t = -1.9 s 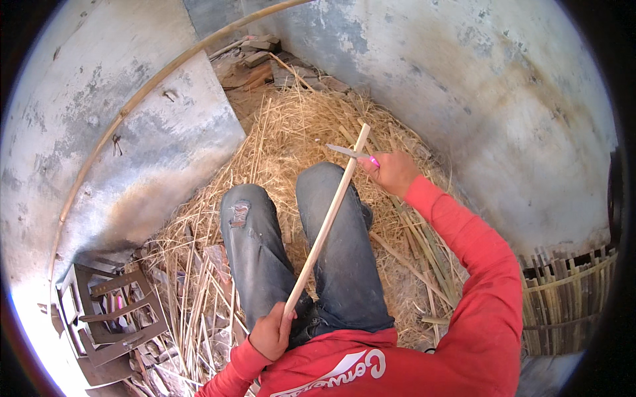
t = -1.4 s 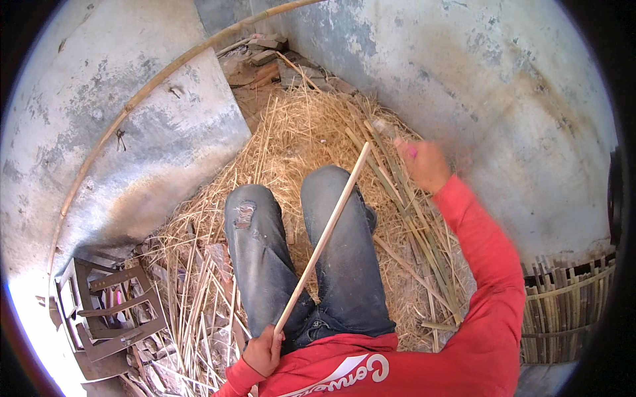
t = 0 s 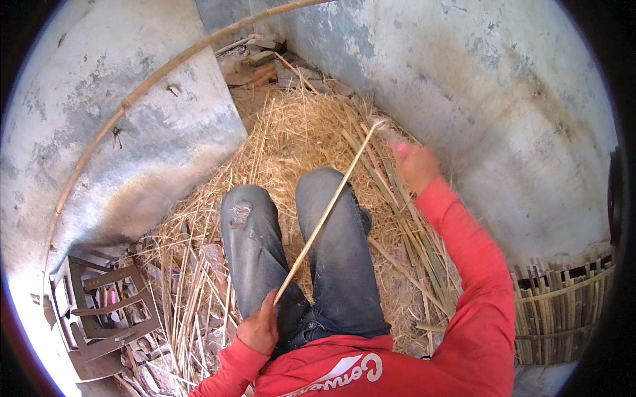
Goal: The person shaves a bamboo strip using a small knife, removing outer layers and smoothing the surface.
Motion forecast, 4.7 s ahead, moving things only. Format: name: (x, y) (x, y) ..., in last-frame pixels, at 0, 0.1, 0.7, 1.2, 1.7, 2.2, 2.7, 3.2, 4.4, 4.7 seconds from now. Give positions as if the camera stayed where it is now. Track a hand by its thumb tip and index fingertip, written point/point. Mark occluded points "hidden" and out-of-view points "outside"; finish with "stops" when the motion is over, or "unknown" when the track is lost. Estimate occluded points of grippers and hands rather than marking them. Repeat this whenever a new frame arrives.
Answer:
pale bamboo strip: (315, 233) (309, 241) (314, 229) (317, 228) (317, 229) (318, 233) (323, 227) (321, 231) (322, 223) (322, 222)
small pink-handled knife: (399, 146) (437, 130) (371, 172) (344, 212) (414, 137) (387, 143) (341, 217) (359, 206) (349, 192) (352, 172)
left hand: (274, 315)/(271, 294) (266, 318)/(264, 297) (283, 304)/(288, 289) (286, 304)/(292, 292) (287, 305)/(292, 294) (284, 300)/(290, 289) (295, 290)/(301, 279) (297, 292)/(304, 284) (302, 282)/(314, 280) (302, 281)/(305, 270)
right hand: (401, 146)/(411, 160) (425, 122)/(432, 141) (366, 169)/(379, 175) (334, 220)/(355, 219) (408, 134)/(414, 151) (383, 143)/(384, 159) (351, 210)/(360, 226) (354, 216)/(365, 238) (357, 204)/(345, 188) (366, 183)/(353, 165)

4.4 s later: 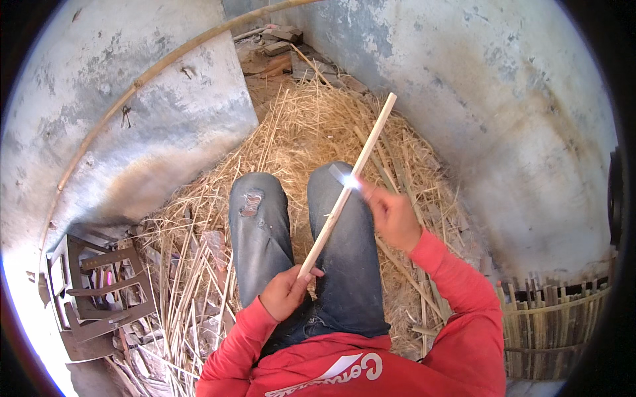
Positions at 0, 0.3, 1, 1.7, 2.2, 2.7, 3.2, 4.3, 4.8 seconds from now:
small pink-handled knife: (363, 189) (369, 169) (354, 195) (413, 133) (371, 175) (364, 184) (367, 201) (369, 203) (352, 240)
left hand: (309, 275)/(320, 274) (309, 274)/(313, 264) (305, 275)/(306, 264) (307, 275)/(306, 254) (306, 275)/(306, 253) (295, 283)/(297, 265) (302, 278)/(304, 259) (299, 279)/(309, 270) (297, 279)/(309, 271)
right hand: (371, 201)/(359, 184) (382, 180)/(371, 162) (367, 207)/(354, 191) (415, 136)/(409, 117) (381, 189)/(370, 167) (373, 190)/(360, 170) (368, 210)/(358, 194) (369, 211)/(362, 217) (342, 244)/(363, 248)

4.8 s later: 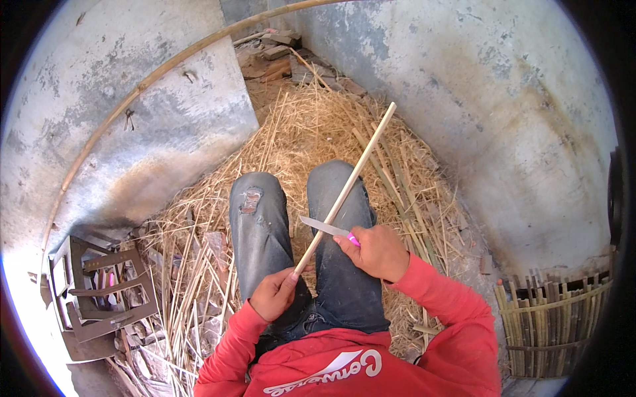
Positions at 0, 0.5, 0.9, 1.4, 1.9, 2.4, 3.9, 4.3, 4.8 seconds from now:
pale bamboo strip: (327, 222) (321, 220) (320, 225) (305, 242) (312, 236) (315, 236) (313, 234) stops
small pink-handled knife: (349, 236) (376, 177) (389, 151) (417, 124) (408, 138) (384, 174) (375, 168) (363, 185) (379, 176)
left hand: (296, 275)/(308, 268) (291, 271)/(306, 272) (291, 275)/(304, 276) (267, 298)/(281, 296) (275, 299)/(276, 285) (274, 298)/(275, 284) (273, 299)/(272, 282) (272, 300)/(270, 279) (268, 303)/(273, 292)
right hand: (339, 240)/(360, 244) (368, 177)/(387, 184) (372, 157)/(389, 172) (408, 117)/(417, 139) (396, 138)/(406, 155) (370, 180)/(386, 192) (364, 166)/(386, 182) (361, 180)/(378, 185) (372, 172)/(386, 183)

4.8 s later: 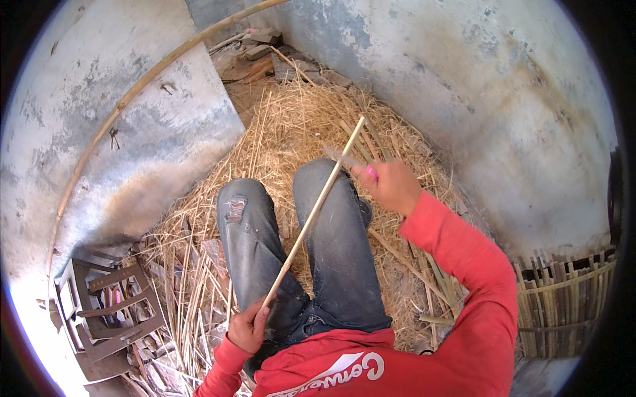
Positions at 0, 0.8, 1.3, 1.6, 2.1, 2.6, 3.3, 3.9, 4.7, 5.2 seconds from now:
pale bamboo strip: (301, 237) (302, 236) (302, 236) (303, 238) (299, 239) (299, 243) (315, 236) (316, 237) (321, 247) (311, 261)
small pink-handled knife: (367, 170) (386, 118) (365, 160) (382, 140) (332, 192) (362, 153) (344, 226) (357, 175) (348, 218) (387, 136)
left hand: (266, 309)/(270, 297) (266, 305)/(275, 299) (267, 307)/(280, 304) (266, 305)/(283, 308) (263, 306)/(283, 311) (261, 308)/(283, 315) (290, 278)/(310, 296) (296, 268)/(309, 289) (292, 292)/(304, 311) (279, 316)/(288, 337)
right hand: (359, 167)/(375, 176) (376, 117)/(391, 133) (354, 164)/(373, 169) (367, 149)/(379, 158) (330, 186)/(348, 187) (355, 152)/(372, 168) (333, 234)/(357, 234) (349, 179)/(370, 182) (337, 226)/(361, 226) (379, 131)/(388, 137)

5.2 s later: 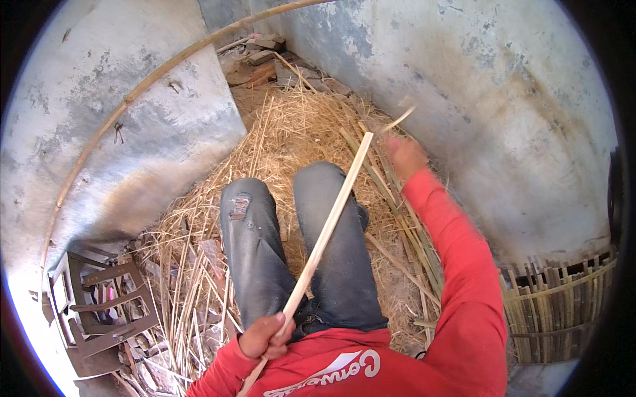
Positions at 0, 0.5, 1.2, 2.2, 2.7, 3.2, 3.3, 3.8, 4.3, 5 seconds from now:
pale bamboo strip: (314, 260) (320, 252) (317, 261) (321, 251) (321, 259) (327, 258) (327, 256) (316, 252) (318, 252) (321, 244)
small pink-handled knife: (392, 144) (353, 223) (414, 134) (382, 160) (404, 145) (373, 177) (380, 183) (382, 146) (351, 204) (339, 228)
left hand: (281, 313)/(289, 334) (285, 301)/(288, 323) (277, 323)/(276, 342) (291, 304)/(285, 321) (281, 321)/(276, 339) (300, 299)/(313, 312) (301, 294)/(312, 304) (287, 292)/(298, 301) (290, 292)/(301, 303) (297, 277)/(309, 290)
right hand: (384, 139)/(392, 145) (344, 227)/(362, 232) (409, 129)/(414, 147) (370, 168)/(386, 174) (394, 141)/(406, 158) (360, 174)/(370, 181) (367, 175)/(371, 180) (387, 152)/(383, 137) (360, 214)/(347, 199) (349, 236)/(329, 220)

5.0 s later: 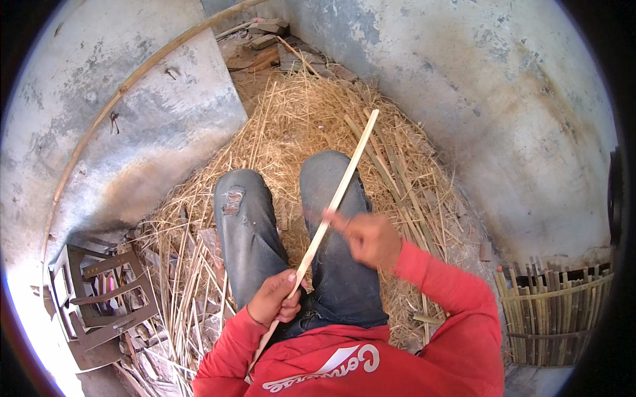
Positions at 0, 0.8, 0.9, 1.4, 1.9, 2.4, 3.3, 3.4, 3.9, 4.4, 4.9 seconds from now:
small pink-handled knife: (336, 222) (369, 154) (384, 134) (383, 138) (364, 160) (385, 144) (345, 225) (335, 236) (341, 226) (388, 197) (346, 222)
left hand: (293, 274)/(305, 286) (288, 273)/(294, 285) (289, 275)/(290, 287) (288, 280)/(285, 294) (289, 280)/(286, 295) (288, 280)/(285, 295) (291, 264)/(289, 280) (291, 266)/(290, 282) (299, 259)/(306, 279) (301, 260)/(307, 278) (310, 249)/(312, 267)
right hand: (347, 231)/(325, 215) (375, 164)/(367, 149) (386, 141)/(380, 126) (384, 145)/(378, 124) (370, 161)/(363, 147) (388, 144)/(390, 154) (341, 226)/(346, 229) (344, 225)/(351, 233) (325, 235)/(328, 232) (364, 205)/(370, 213) (346, 218)/(353, 229)

